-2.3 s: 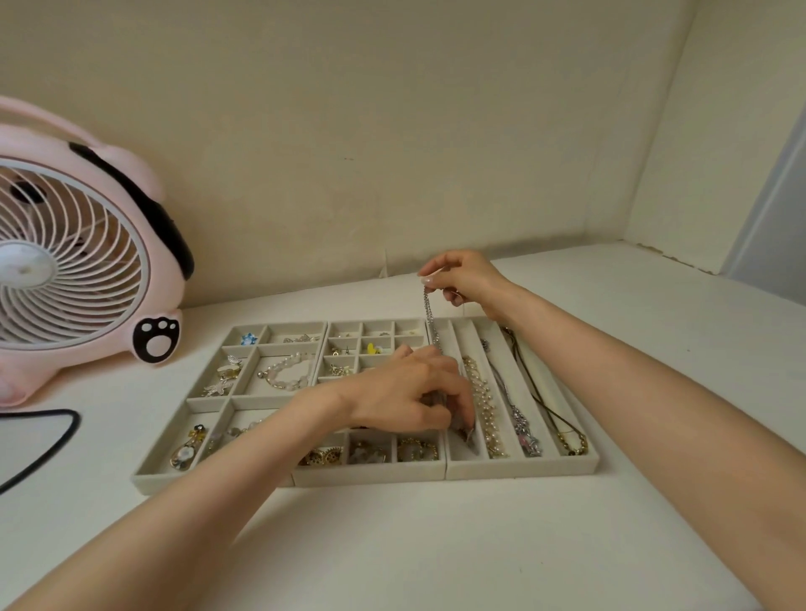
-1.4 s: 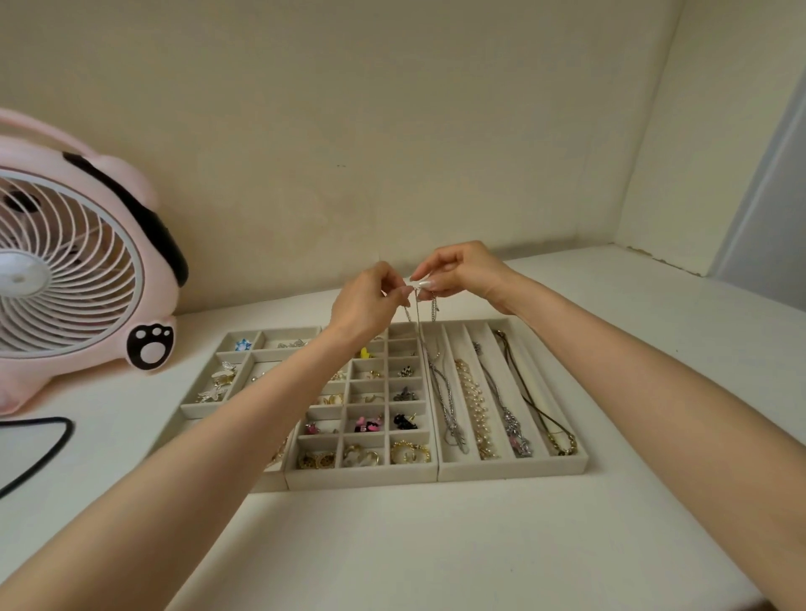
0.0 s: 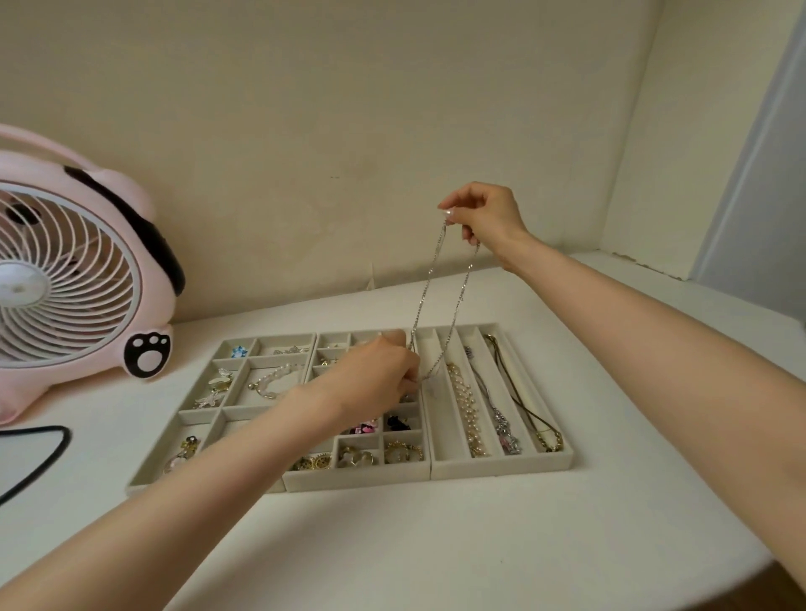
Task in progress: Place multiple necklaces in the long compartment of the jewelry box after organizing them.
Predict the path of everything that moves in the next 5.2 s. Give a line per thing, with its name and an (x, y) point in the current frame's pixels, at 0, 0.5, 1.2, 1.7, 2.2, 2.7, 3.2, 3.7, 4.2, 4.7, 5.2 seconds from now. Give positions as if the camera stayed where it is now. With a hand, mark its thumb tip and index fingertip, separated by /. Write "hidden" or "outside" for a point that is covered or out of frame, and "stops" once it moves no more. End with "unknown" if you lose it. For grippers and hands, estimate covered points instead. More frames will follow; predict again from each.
silver chain necklace with pendant: (437, 309) (437, 274) (442, 261) (447, 275) (435, 278) (450, 275) (424, 317) (422, 292) (431, 308) (449, 306) (444, 296)
left hand: (413, 374)/(412, 380) (433, 373)/(426, 365) (447, 355)/(442, 359) (460, 377)/(433, 380) (466, 394)/(429, 389) (409, 334)/(427, 349) (367, 265)/(391, 281) (348, 269)/(364, 285) (375, 314)/(377, 321) (420, 324)/(404, 288) (434, 330)/(438, 325)
right hand: (450, 218)/(445, 210) (430, 157)/(427, 149) (438, 134)/(434, 127) (457, 167)/(454, 156) (454, 206)/(435, 181) (459, 197)/(447, 190) (437, 260)/(435, 264) (445, 246)/(445, 264) (453, 215)/(449, 235) (426, 206)/(426, 226) (418, 192)/(423, 217)

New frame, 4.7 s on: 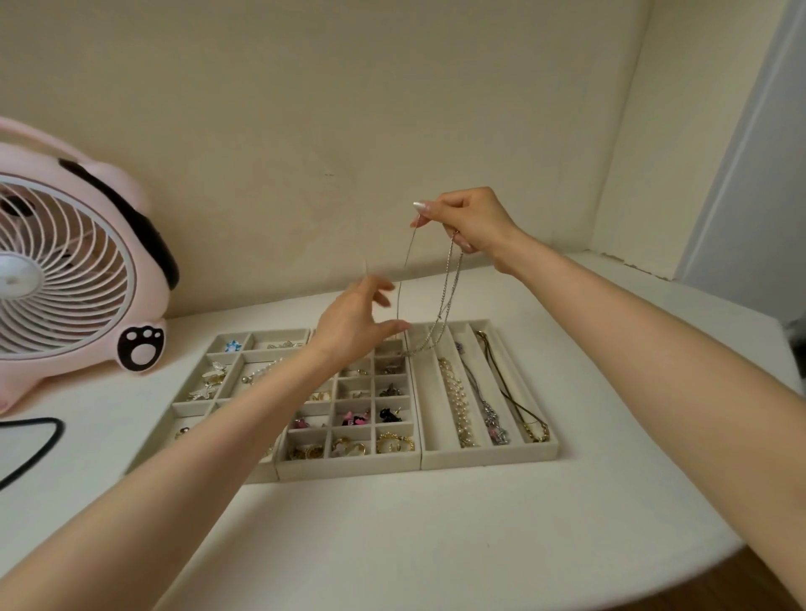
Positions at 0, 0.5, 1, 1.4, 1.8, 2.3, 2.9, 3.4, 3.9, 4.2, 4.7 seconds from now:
silver chain necklace with pendant: (441, 302) (435, 292) (429, 293) (426, 306) (414, 317) (409, 316) (415, 312) (414, 307) (416, 307) (409, 300) (411, 257)
left hand: (412, 320)/(397, 284) (426, 326)/(430, 321) (399, 288)/(406, 306) (409, 299)/(410, 312) (400, 278)/(401, 297) (392, 280)/(400, 296) (397, 300)/(409, 313) (391, 297)/(401, 307) (401, 304)/(387, 285) (416, 269)/(413, 278) (414, 300)/(415, 307)
right hand: (419, 204)/(419, 224) (411, 190)/(416, 214) (410, 214)/(413, 235) (409, 262)/(409, 261) (399, 306)/(405, 294) (413, 299)/(415, 290) (406, 283)/(409, 277) (411, 269)/(407, 265) (420, 258)/(401, 250) (413, 248)/(397, 242) (406, 182)/(399, 162)

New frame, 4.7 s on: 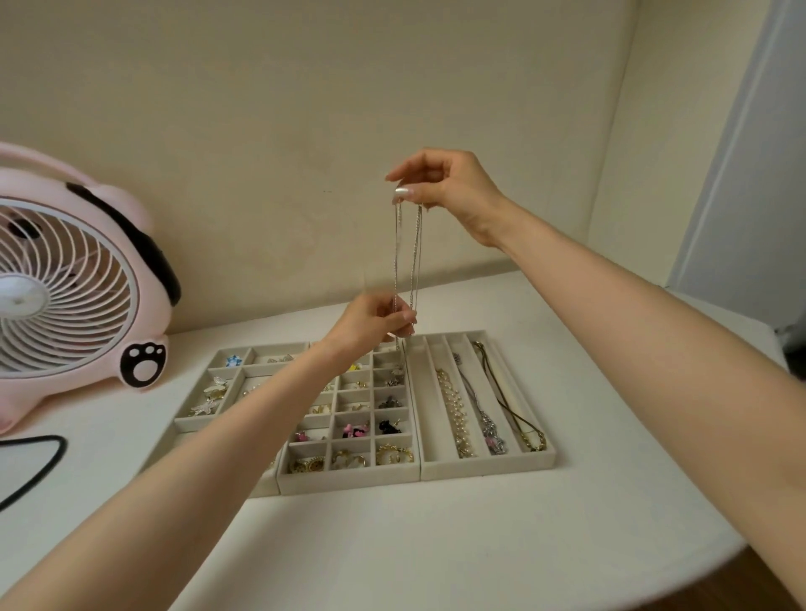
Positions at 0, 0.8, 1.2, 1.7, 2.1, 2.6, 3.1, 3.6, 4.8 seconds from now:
silver chain necklace with pendant: (408, 271) (424, 257) (428, 266) (428, 263) (426, 259) stops
left hand: (411, 313)/(413, 320) (420, 339)/(416, 342) (422, 337)/(419, 338) (417, 347)/(418, 352) (420, 348)/(419, 353) (426, 352)/(420, 340) (430, 342)/(433, 348) (417, 336)/(434, 345) (423, 340)/(428, 347)
right hand: (401, 199)/(394, 180) (412, 147)/(410, 140) (409, 156)/(409, 148) (405, 146)/(409, 139) (400, 142)/(405, 135) (399, 154)/(399, 143) (391, 131)/(406, 130) (402, 128)/(413, 125) (397, 126)/(406, 128)

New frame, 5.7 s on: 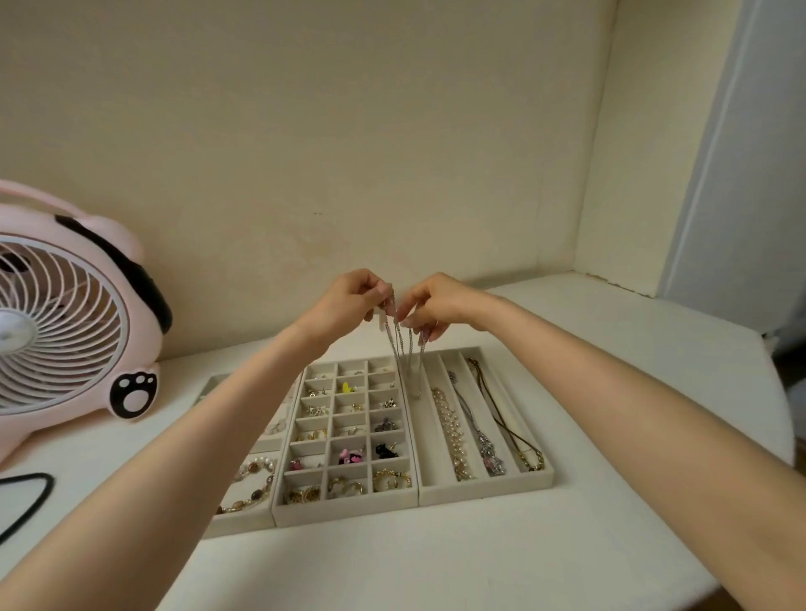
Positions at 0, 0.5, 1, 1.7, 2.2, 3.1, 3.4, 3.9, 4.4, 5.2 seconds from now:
silver chain necklace with pendant: (402, 343) (400, 335) (383, 304) (374, 286) (404, 284) (421, 345) (423, 349) (416, 362) (409, 363) (410, 356)
left hand: (388, 285)/(388, 297) (390, 279)/(389, 289) (356, 282)/(365, 297) (329, 325)/(336, 337) (393, 345)/(387, 351) (441, 435)/(421, 439) (439, 431)/(418, 436) (438, 447)/(413, 443) (424, 411)/(431, 405) (428, 406)/(431, 408)
right hand: (406, 326)/(398, 320) (392, 305)/(378, 294) (396, 257)/(411, 274) (413, 218)/(404, 218) (395, 201)/(399, 199) (400, 242)/(403, 240) (401, 258)/(405, 255) (395, 279)/(396, 276) (392, 298)/(392, 296) (394, 295)/(394, 294)

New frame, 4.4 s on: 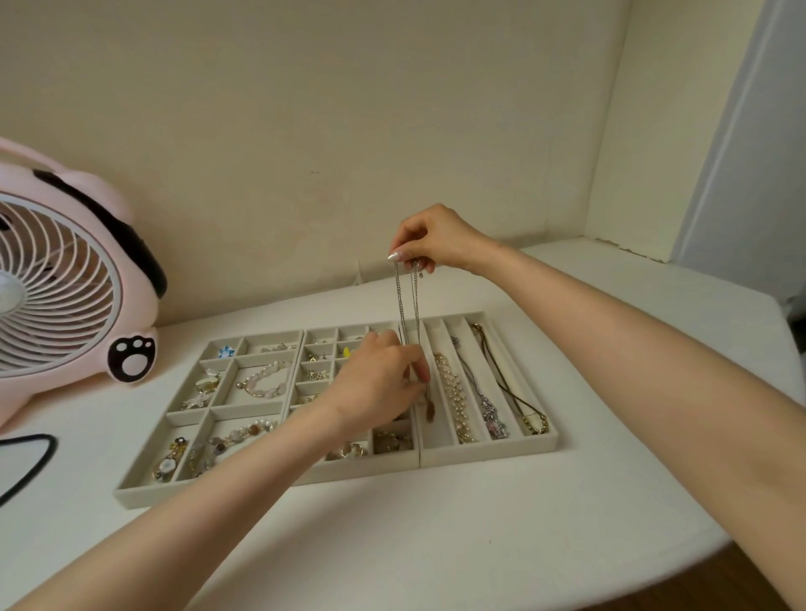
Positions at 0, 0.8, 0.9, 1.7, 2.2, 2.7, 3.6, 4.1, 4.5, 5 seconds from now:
silver chain necklace with pendant: (411, 328) (412, 321) (412, 323) (415, 328) (414, 328) (418, 337) (414, 347) (425, 399) stops
left hand: (426, 375)/(433, 370) (430, 371)/(433, 373) (430, 379)/(433, 379) (428, 376)/(423, 382) (428, 380)/(424, 383) (434, 405)/(432, 409) (444, 413)/(439, 413) (435, 387)/(430, 395) (419, 345)/(422, 349) (423, 330)/(412, 315)
right hand: (393, 261)/(394, 258) (395, 257)/(395, 256) (395, 257)/(395, 257) (400, 261)/(401, 260) (399, 263)/(400, 263) (402, 262)/(402, 261) (407, 306)/(404, 304) (420, 314)/(415, 310) (437, 357)/(435, 353) (442, 329)/(445, 321)

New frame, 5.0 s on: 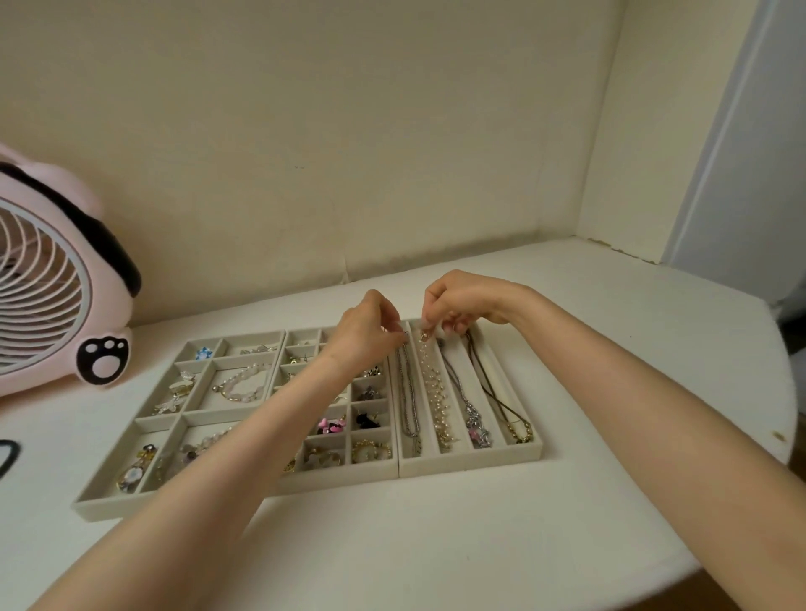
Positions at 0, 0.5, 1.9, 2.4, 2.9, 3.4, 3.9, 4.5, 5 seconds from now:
gold and pearl necklace: (435, 391) (430, 372) (434, 290) (433, 347) (430, 360) (434, 371) (435, 371) (445, 413) (445, 413)
left hand: (407, 332)/(397, 316) (421, 331)/(409, 319) (431, 353)/(447, 354) (435, 402)/(465, 413) (436, 404)/(466, 426) (424, 406)/(458, 428) (431, 412)/(464, 434) (434, 364)/(452, 376) (441, 370)/(476, 396)
right hand: (428, 331)/(430, 323) (422, 320)/(416, 308) (412, 209)/(415, 196) (415, 295)/(413, 284) (419, 329)/(408, 318) (425, 327)/(403, 324) (416, 323)/(401, 320) (441, 347)/(438, 339) (447, 339)/(438, 338)

